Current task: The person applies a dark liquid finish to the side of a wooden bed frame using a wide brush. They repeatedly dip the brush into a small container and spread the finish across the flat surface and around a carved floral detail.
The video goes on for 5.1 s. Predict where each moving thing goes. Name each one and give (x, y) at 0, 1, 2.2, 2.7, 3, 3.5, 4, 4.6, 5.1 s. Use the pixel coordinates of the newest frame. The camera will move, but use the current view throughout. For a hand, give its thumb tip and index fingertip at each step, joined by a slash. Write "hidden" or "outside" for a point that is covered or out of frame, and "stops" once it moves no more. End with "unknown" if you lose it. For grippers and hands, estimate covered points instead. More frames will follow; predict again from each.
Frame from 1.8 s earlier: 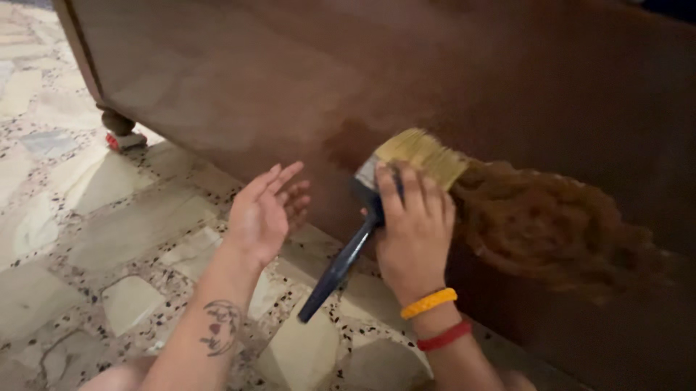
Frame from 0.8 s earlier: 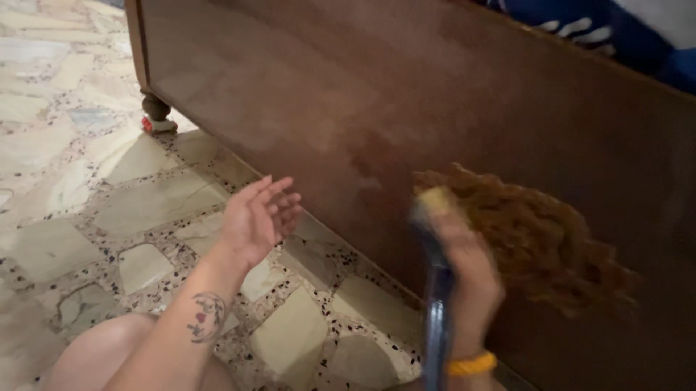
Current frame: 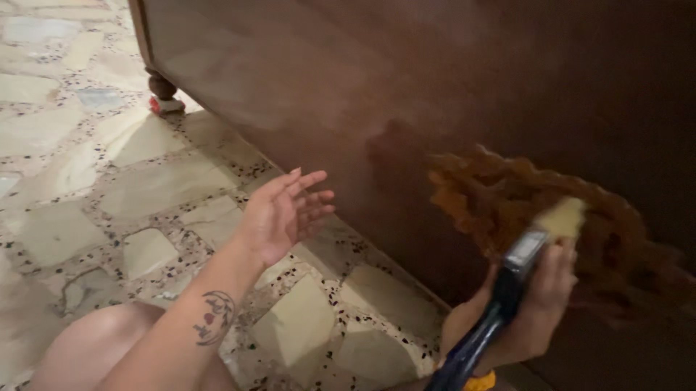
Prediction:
wide paintbrush with dark blue handle: (508, 291) (376, 267) (355, 253) (344, 252) (273, 166) (289, 205) (215, 168) (197, 161) (290, 221)
left hand: (296, 171)/(324, 175) (292, 178)/(321, 183) (355, 265)/(358, 253) (354, 259)/(351, 245) (267, 158)/(271, 157) (292, 224)/(292, 213) (235, 179)/(228, 169) (229, 179)/(219, 160) (289, 248)/(292, 234)
right hand: (467, 263)/(484, 235) (403, 258)/(400, 230) (360, 261)/(371, 211) (357, 258)/(352, 215) (357, 259)/(362, 217) (364, 251)/(371, 215) (362, 250)/(369, 216) stops

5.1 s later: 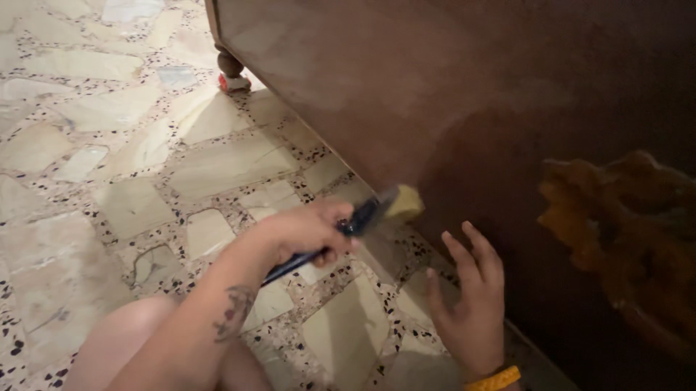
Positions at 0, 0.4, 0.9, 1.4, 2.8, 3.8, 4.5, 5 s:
wide paintbrush with dark blue handle: (355, 224) (334, 209) (299, 187) (331, 196) (368, 218) (368, 219) (367, 186) (376, 175)
left hand: (352, 254)/(355, 238) (335, 232)/(338, 206) (318, 201)/(311, 177) (342, 208)/(342, 194) (377, 214)/(367, 198) (380, 225)/(369, 199) (378, 204)/(365, 168) (380, 190)/(372, 165)
right hand: (431, 271)/(448, 235) (431, 272)/(447, 235) (432, 271)/(449, 235) (415, 264)/(435, 221) (419, 257)/(439, 204) (416, 256)/(433, 203) (414, 269)/(428, 215) (431, 284)/(447, 229)

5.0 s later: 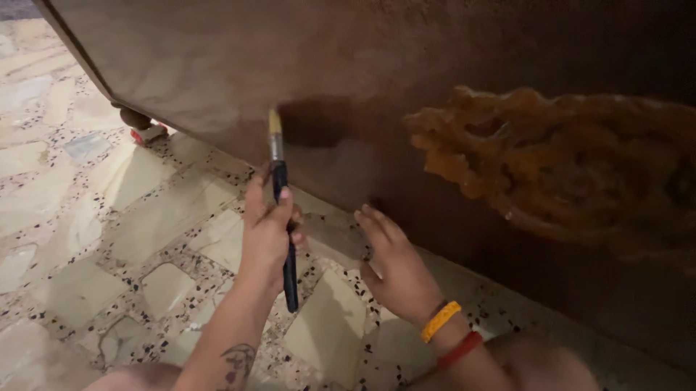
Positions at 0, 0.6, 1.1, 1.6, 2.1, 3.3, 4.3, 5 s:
wide paintbrush with dark blue handle: (281, 187) (300, 211) (293, 187) (277, 190) (258, 189) (264, 206) (306, 228) (322, 252)
left hand: (288, 200)/(276, 179) (309, 210)/(299, 201) (299, 196)/(280, 178) (284, 191)/(277, 184) (266, 200)/(263, 181) (259, 207)/(272, 193) (313, 239)/(316, 228) (329, 262)/(328, 257)
right hand: (364, 266)/(358, 212) (366, 249)/(363, 206) (371, 244)/(364, 212) stops

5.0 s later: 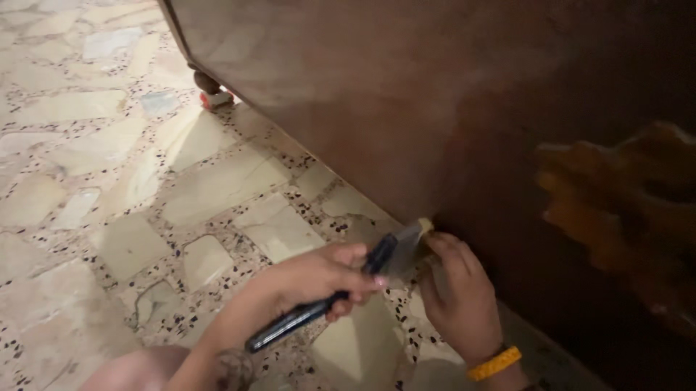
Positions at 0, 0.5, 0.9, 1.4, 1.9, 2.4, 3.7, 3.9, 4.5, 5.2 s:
wide paintbrush with dark blue handle: (370, 267) (367, 266) (275, 190) (359, 255) (320, 202) (293, 247) (425, 214) (396, 230) (476, 232) (464, 207)
left hand: (376, 281)/(374, 273) (372, 271)/(378, 254) (297, 201)/(294, 173) (375, 264)/(379, 228) (330, 204)/(320, 204) (276, 252)/(312, 229) (284, 217)/(304, 217) (278, 217)/(299, 217) (263, 214)/(286, 210) (263, 197)/(287, 190)
right hand: (423, 268)/(428, 236) (420, 270)/(425, 236) (420, 264)/(422, 233) (414, 274)/(417, 233) (393, 282)/(418, 206) (301, 281)/(257, 178) (444, 212)/(441, 167) (436, 235)/(415, 186) (498, 209)/(509, 161) (495, 206)/(497, 159)

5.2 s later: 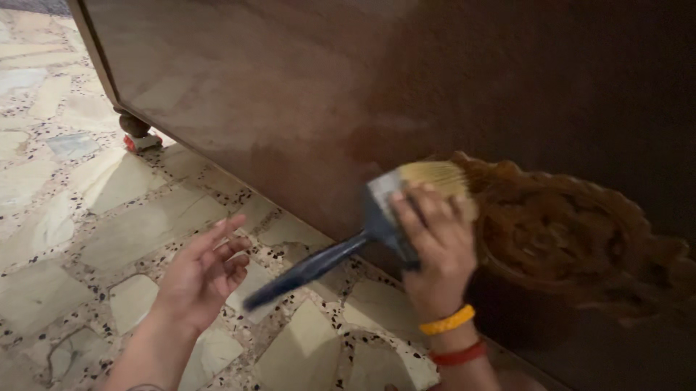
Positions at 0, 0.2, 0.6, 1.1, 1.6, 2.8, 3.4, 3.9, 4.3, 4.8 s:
wide paintbrush with dark blue handle: (381, 226) (391, 240) (402, 237) (373, 245) (411, 241) (401, 256) (396, 249) (396, 227) (450, 224) (507, 219)
left hand: (219, 228)/(240, 222) (218, 228)/(240, 222) (215, 230)/(238, 223) (216, 228)/(238, 220) (219, 227)/(239, 221) (216, 240)/(236, 232) stops
right hand: (402, 225)/(398, 192) (406, 224)/(405, 196) (422, 219)/(427, 200) (396, 240)/(387, 206) (435, 223)/(445, 197) (433, 232)/(435, 205) (439, 238)/(439, 211) (434, 232)/(435, 210) (473, 221)/(480, 204) (484, 219)/(501, 205)

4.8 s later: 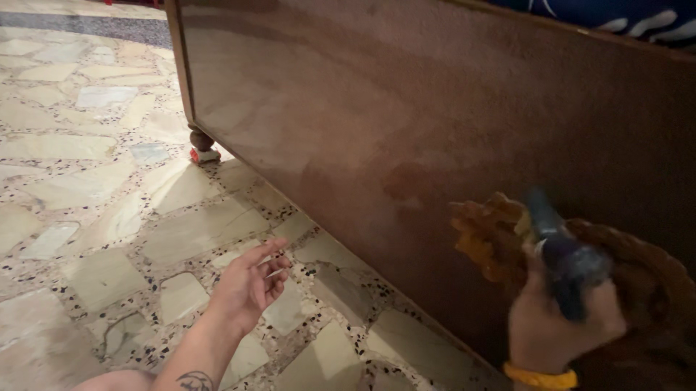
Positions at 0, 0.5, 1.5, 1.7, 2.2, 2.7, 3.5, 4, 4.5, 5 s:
wide paintbrush with dark blue handle: (559, 252) (527, 245) (503, 218) (567, 231) (378, 266) (345, 251) (240, 203) (231, 201) (304, 227) (312, 227)
left hand: (268, 247)/(283, 244) (268, 245)/(285, 238) (266, 245)/(282, 237) (265, 244)/(282, 236) (297, 261)/(269, 215) (310, 265)/(267, 203) (253, 238)/(248, 222) (243, 243)/(240, 221) (278, 265)/(283, 230) (287, 266)/(292, 236)
right hand: (534, 250)/(553, 238) (519, 251)/(530, 228) (491, 246)/(501, 232) (523, 257)/(545, 242) (427, 282)/(415, 257) (392, 275)/(397, 261) (417, 241)/(424, 223) (423, 242)/(428, 229) (423, 244)/(426, 231) (415, 244)/(417, 232)

